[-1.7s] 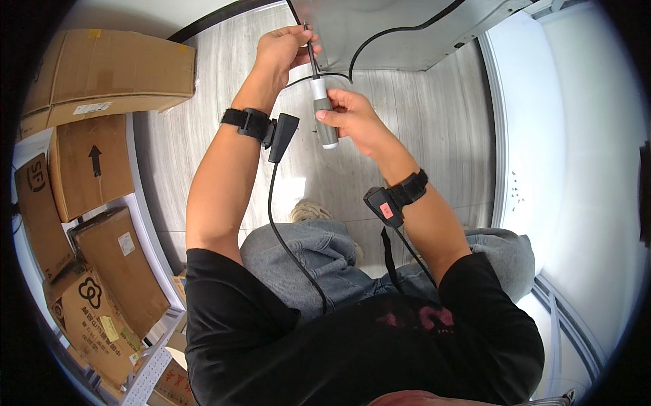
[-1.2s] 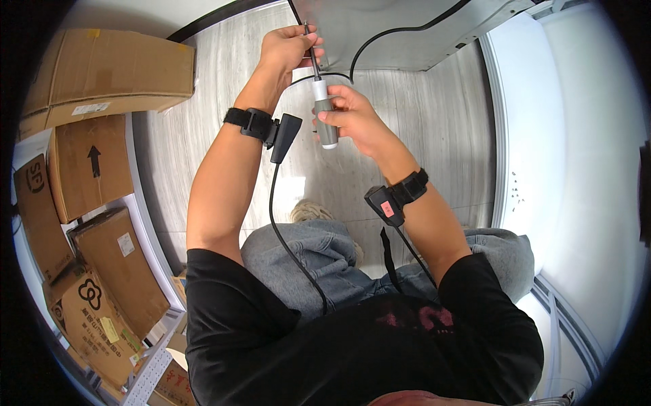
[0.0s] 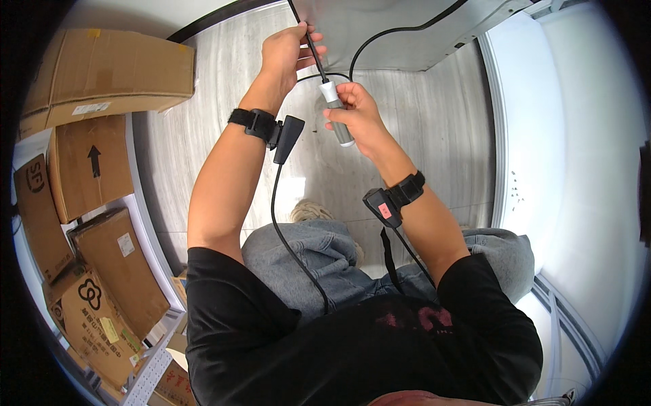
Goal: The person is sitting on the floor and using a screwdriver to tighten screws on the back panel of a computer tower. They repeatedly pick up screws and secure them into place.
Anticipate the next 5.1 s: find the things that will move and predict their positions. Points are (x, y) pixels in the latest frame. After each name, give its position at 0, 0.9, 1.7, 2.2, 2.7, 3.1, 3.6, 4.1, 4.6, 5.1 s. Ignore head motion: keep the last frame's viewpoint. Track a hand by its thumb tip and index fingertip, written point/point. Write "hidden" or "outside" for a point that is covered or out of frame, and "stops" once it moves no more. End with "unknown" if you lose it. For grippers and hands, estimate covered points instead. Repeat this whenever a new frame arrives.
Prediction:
gray and white screwdriver: (329, 90) (488, 122) (539, 188) (532, 190) (530, 189) (531, 187) stops
left hand: (303, 26)/(313, 29) (411, 83)/(417, 87) (510, 159)/(507, 158) (507, 162)/(504, 160) (514, 152)/(515, 150) (498, 162)/(500, 158) (500, 167)/(501, 165) stops
right hand: (326, 111)/(333, 93) (499, 142)/(493, 122) (537, 200)/(537, 188) (529, 202)/(530, 192) (527, 200)/(529, 190) (528, 198)/(529, 189) stops

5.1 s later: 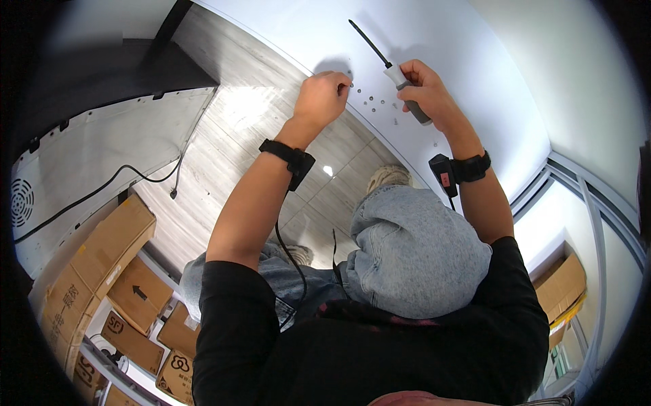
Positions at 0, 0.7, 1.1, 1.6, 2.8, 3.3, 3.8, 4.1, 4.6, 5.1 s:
gray and white screwdriver: (394, 73) (379, 56) (254, 66) (230, 128) (247, 111) stops
small metal screw: (350, 85) (331, 87) (266, 94) (197, 109) (217, 90) stops
left hand: (345, 86)/(347, 83) (332, 90)/(335, 75) (238, 96)/(245, 84) (204, 106)/(213, 99) (224, 90)/(226, 87) (225, 89)/(226, 87) (232, 89)/(231, 87) stops
right hand: (400, 91)/(395, 76) (388, 74)/(382, 58) (270, 74)/(264, 65) (225, 138)/(231, 134) (266, 119)/(265, 124) (269, 120)/(265, 125) (256, 125)/(266, 120) stops

